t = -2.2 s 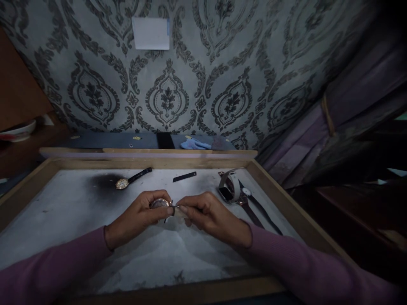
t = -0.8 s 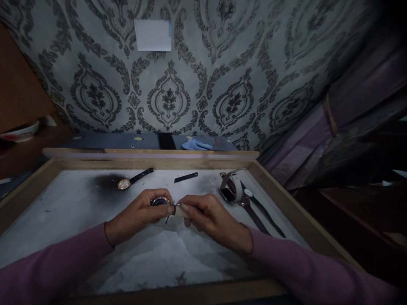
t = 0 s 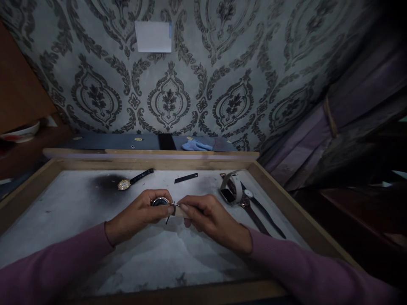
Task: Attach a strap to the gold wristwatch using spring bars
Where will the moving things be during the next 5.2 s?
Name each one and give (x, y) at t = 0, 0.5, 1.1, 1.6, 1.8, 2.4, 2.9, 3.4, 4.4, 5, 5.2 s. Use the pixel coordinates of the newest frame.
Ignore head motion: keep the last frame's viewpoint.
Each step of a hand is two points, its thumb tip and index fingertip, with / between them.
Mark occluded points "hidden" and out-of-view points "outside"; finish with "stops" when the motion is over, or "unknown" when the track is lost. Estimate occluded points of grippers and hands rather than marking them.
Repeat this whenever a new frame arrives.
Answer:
left hand: (179, 207)/(170, 211) (179, 209)/(170, 214) (178, 213)/(170, 215) (178, 210)/(170, 214) (179, 209)/(170, 213) (180, 212)/(169, 215) (179, 211)/(168, 214) (176, 216)/(166, 216) (179, 210)/(168, 212) stops
right hand: (181, 206)/(180, 222) (180, 209)/(178, 222) (180, 211)/(189, 230) (182, 211)/(179, 223) (182, 209)/(176, 220) (182, 212)/(180, 225) (182, 212)/(176, 223) (182, 214)/(183, 228) (177, 207)/(178, 215) (171, 215)/(180, 224) (171, 215)/(181, 223)

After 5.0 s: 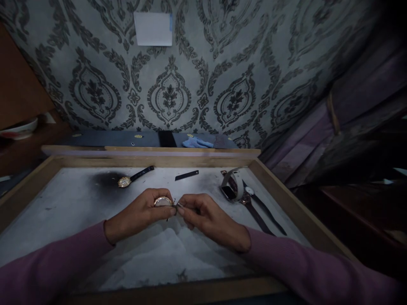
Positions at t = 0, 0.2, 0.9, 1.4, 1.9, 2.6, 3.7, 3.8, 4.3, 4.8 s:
thin metal spring bar tool: (181, 206) (181, 205) (181, 204) (183, 198) (181, 205) (180, 206) (182, 200) stops
left hand: (182, 210)/(171, 213) (182, 209)/(171, 213) (182, 205)/(170, 209) (181, 207)/(170, 210) (180, 208)/(170, 210) (180, 210)/(170, 212) (179, 205)/(170, 208) (179, 205)/(171, 207) (176, 203)/(169, 206) (175, 193)/(169, 205)
right hand: (173, 212)/(181, 221) (173, 213)/(183, 221) (174, 208)/(178, 217) (183, 199)/(180, 206) (181, 208)/(173, 210) (183, 209)/(175, 214) (183, 198)/(183, 209) (181, 200)/(180, 209) (182, 203)/(170, 201) (181, 204)/(169, 200)

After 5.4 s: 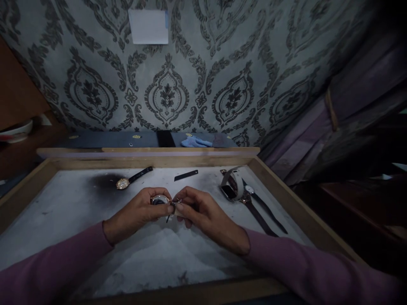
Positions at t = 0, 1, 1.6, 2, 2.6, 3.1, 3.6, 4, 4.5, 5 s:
gold wristwatch with beige-lined strap: (160, 202) (164, 212) (164, 210) (163, 208) (163, 206) (163, 206) (162, 204) stops
thin metal spring bar tool: (179, 201) (181, 208) (183, 209) (183, 207) (182, 207) (182, 204) stops
left hand: (178, 207)/(170, 207) (173, 223)/(171, 219) (176, 222)/(172, 218) (175, 220)/(171, 214) (181, 214)/(175, 216) (181, 214)/(173, 216) (180, 209)/(172, 214) stops
right hand: (175, 205)/(175, 207) (171, 217)/(178, 219) (172, 216)/(178, 218) (173, 212)/(177, 215) (174, 214)/(185, 209) (174, 210)/(180, 205) (176, 209)/(174, 207) stops

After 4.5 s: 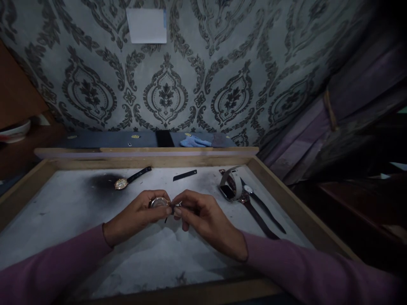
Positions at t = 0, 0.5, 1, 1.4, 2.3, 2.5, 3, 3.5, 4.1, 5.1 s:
thin metal spring bar tool: (179, 204) (179, 204) (180, 206) (180, 206) (184, 189) (186, 200) (192, 237) stops
black utility blade: (185, 175) (185, 175) (185, 175) (185, 175) (185, 175) (185, 175) (185, 175) (180, 177) (163, 204) (163, 201)
right hand: (174, 210)/(172, 209) (174, 210)/(171, 208) (175, 212)/(169, 211) (174, 210)/(168, 211) (184, 193)/(182, 197) (188, 194)/(182, 195) (187, 178)/(183, 177) (182, 175)/(181, 177) (190, 204)/(176, 206) (191, 207)/(176, 208)

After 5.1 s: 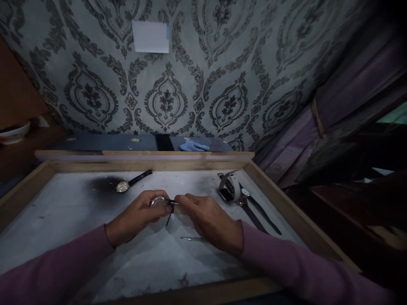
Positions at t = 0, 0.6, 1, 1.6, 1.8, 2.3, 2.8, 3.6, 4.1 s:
black utility blade: (173, 202) (173, 204) (173, 205) (173, 204) (172, 204) (173, 205) (184, 196) (190, 194) (190, 192)
right hand: (193, 209)/(178, 211) (172, 213)/(178, 209) (174, 213)/(178, 209) (173, 213)/(178, 209) (172, 213)/(177, 209) (172, 212)/(177, 209) (174, 212)/(181, 204) (176, 209)/(188, 211) (176, 209)/(184, 209)

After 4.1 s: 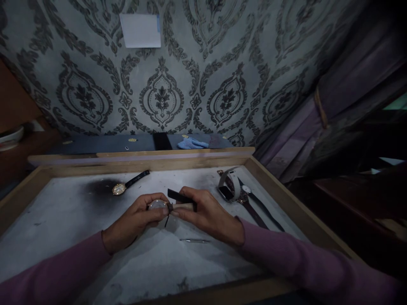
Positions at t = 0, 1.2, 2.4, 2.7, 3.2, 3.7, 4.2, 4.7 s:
black utility blade: (180, 197) (180, 185) (172, 203) (171, 201) (171, 204) stops
right hand: (172, 212)/(181, 210) (181, 189)/(181, 199) (183, 208)/(179, 215) (183, 208)/(180, 214) (186, 210)/(179, 214) (173, 217)/(178, 212) (172, 218)/(176, 211) (171, 213)/(178, 212)

